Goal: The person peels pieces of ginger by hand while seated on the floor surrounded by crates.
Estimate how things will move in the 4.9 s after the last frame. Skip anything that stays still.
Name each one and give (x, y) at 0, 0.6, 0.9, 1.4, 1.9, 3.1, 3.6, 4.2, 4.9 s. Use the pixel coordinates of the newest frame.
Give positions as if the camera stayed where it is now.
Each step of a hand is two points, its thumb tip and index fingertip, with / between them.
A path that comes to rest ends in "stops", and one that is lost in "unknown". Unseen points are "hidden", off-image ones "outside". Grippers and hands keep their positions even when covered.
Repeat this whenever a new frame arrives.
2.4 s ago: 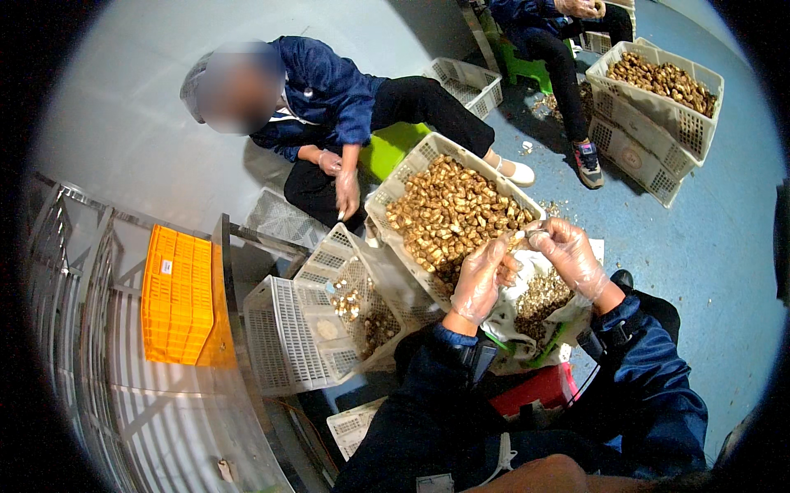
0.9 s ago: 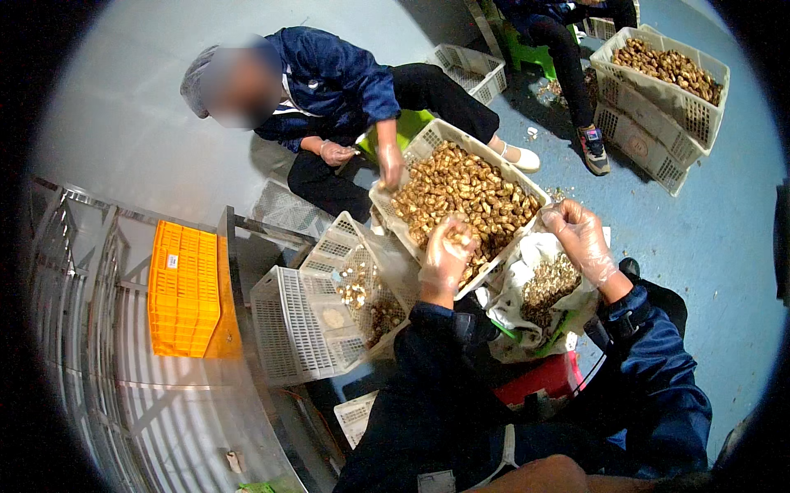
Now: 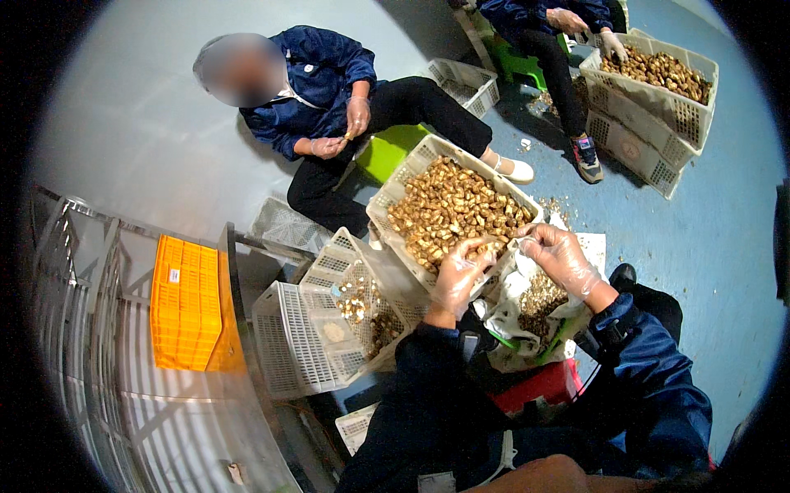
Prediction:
left hand: (491, 253)/(491, 240) (498, 260)/(498, 250) (495, 254)/(500, 246) (492, 246)/(504, 251) (502, 257)/(502, 243) (496, 252)/(503, 239) stops

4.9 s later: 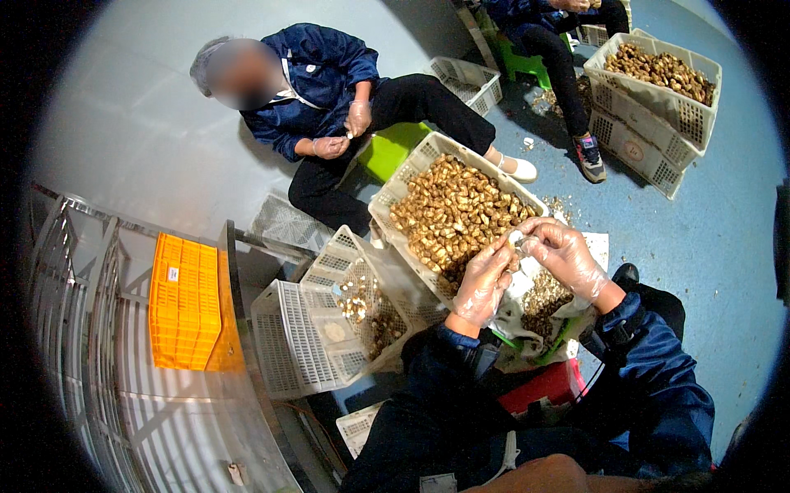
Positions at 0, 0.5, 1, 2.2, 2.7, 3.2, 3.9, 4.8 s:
small metal peeling knife: (522, 238) (523, 238) (529, 232) (528, 241) (545, 224) (541, 228) (525, 239) (522, 241)
left hand: (506, 248)/(511, 235) (504, 246)/(512, 239) (504, 244)/(514, 246) (500, 246)/(514, 242) (462, 237)/(461, 231) (465, 244)/(462, 237) (494, 249)/(498, 238) (501, 248)/(506, 239)
right hand: (530, 241)/(535, 248) (530, 244)/(534, 249) (531, 242)/(534, 248) (534, 249)/(543, 257) (547, 228)/(552, 238) (541, 235)/(547, 242) (528, 248)/(533, 255) (528, 247)/(535, 255)

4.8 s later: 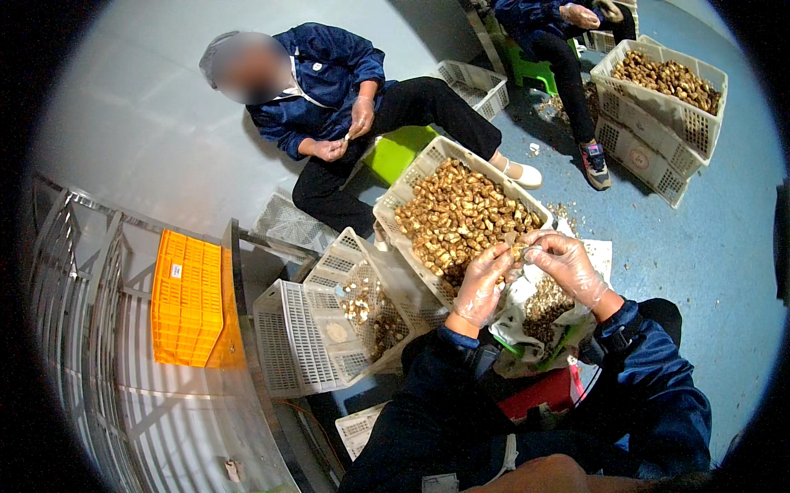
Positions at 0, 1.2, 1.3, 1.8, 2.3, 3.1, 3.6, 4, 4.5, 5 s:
small metal peeling knife: (526, 248) (527, 244) (535, 235) (528, 244) (531, 242) (534, 237) (531, 234) (531, 232) (526, 243) (524, 250)
left hand: (505, 255)/(510, 246) (512, 253)/(518, 241) (512, 252)/(518, 240) (512, 254)/(517, 238) (511, 260)/(513, 247) (509, 253)/(517, 235) (509, 249)/(519, 235) (506, 243)/(517, 229) (506, 247)/(514, 239) (507, 247)/(516, 240)

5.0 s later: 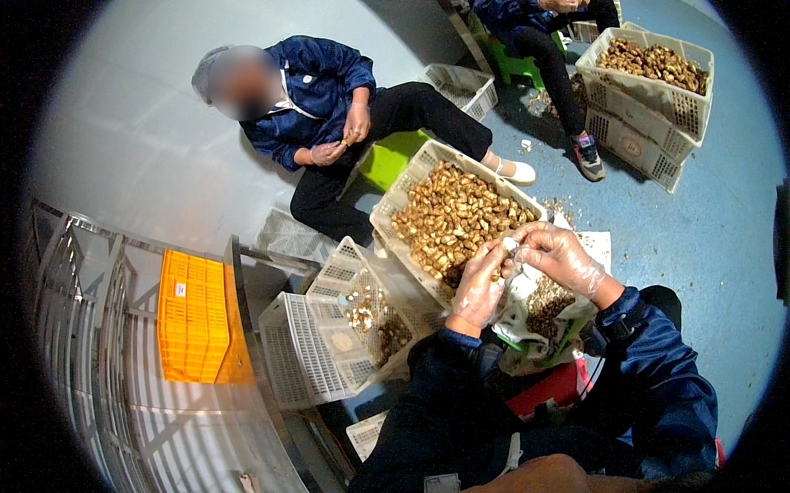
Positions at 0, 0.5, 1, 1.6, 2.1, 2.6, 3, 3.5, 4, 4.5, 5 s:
small metal peeling knife: (516, 248) (516, 247) (518, 246) (517, 248) (521, 241) (528, 239) (542, 220) (541, 223) (541, 224) (530, 235) (531, 226)
small ginger piece: (509, 244) (508, 244) (507, 246) (509, 246) (508, 251) (511, 252) (456, 242) hidden hidden hidden hidden
left hand: (499, 247)/(508, 239) (499, 246)/(509, 239) (498, 245)/(512, 236) (505, 251)/(514, 234) (501, 251)/(513, 238) (500, 251)/(512, 240) (435, 231)/(451, 223) (479, 249)/(483, 243) (485, 247)/(484, 242) (513, 249)/(516, 238) (509, 247)/(509, 235)
right hand: (522, 251)/(529, 258) (523, 248)/(530, 255) (525, 251)/(532, 256) (524, 254)/(531, 258) (526, 248)/(536, 258) (526, 245)/(536, 255) (542, 219)/(550, 235) (543, 221)/(553, 236) (541, 228)/(549, 241) (534, 243)/(541, 248) (536, 238)/(544, 247)

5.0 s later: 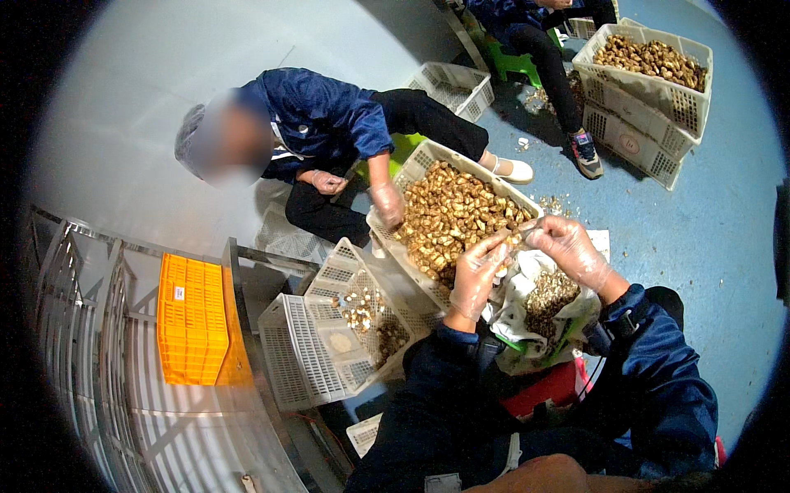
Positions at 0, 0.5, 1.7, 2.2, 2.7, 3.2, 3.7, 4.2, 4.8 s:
left hand: (504, 248)/(504, 236) (505, 250)/(505, 240) (510, 259)/(513, 251) (509, 251)/(504, 240) (510, 251)/(506, 237) (505, 248)/(509, 235) (498, 240)/(514, 246) stops

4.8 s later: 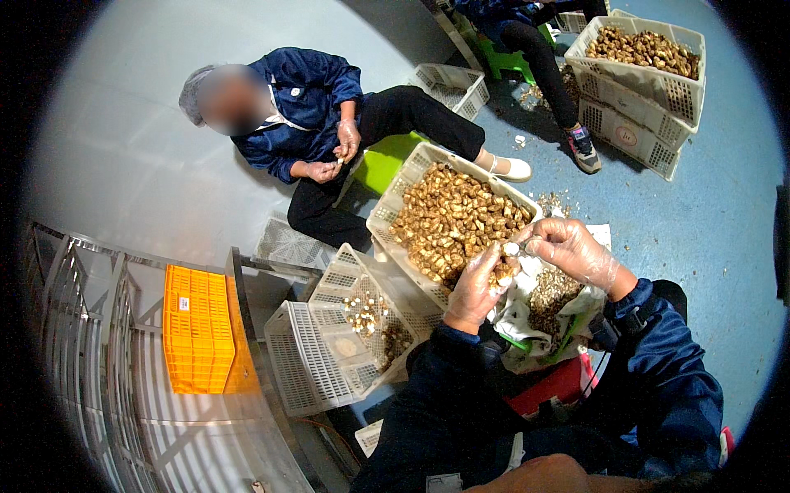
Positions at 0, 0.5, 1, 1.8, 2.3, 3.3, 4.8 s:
small metal peeling knife: (525, 238) (523, 235) (532, 219) (528, 233) stops
small ginger piece: (511, 249) (487, 256) hidden hidden hidden hidden hidden
left hand: (491, 244)/(512, 248) (471, 257)/(483, 253) (403, 292)/(394, 287) (458, 255)/(455, 232) (508, 241)/(503, 226) (507, 239)/(504, 226) (509, 239)/(519, 224)
right hand: (531, 248)/(537, 255) (529, 237)/(541, 249) (536, 226)/(544, 235) (528, 240)/(539, 251) (532, 233)/(538, 242) (534, 228)/(544, 237) (536, 234)/(537, 236)

